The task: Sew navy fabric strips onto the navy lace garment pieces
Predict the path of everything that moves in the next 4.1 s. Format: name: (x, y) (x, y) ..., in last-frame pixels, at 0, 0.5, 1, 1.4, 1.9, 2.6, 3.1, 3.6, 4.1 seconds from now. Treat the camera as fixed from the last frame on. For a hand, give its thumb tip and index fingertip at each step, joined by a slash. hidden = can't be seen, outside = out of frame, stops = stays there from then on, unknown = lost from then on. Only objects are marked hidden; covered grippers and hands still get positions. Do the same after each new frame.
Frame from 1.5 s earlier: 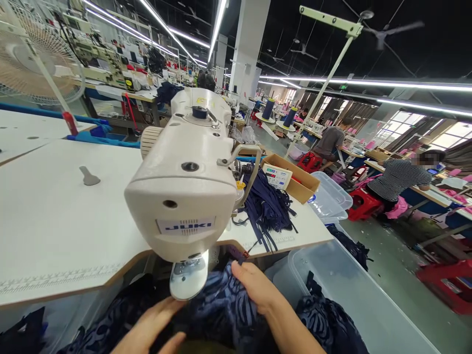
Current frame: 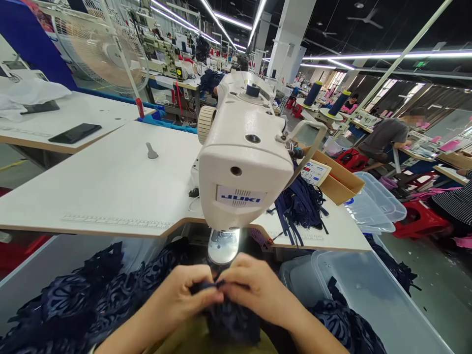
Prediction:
navy lace garment piece: (229, 315) (232, 275) (237, 271) stops
left hand: (222, 293)/(212, 293) (212, 262)/(233, 252) (212, 256)/(230, 242) (210, 256)/(228, 241) (215, 256)/(229, 241) (217, 255)/(229, 242) (221, 259)/(230, 242) stops
right hand: (223, 289)/(214, 289) (236, 238)/(239, 238) (241, 227)/(239, 227) (240, 225)/(236, 225) (241, 226)/(235, 226) (240, 226)/(235, 225) (241, 230)/(239, 231) stops

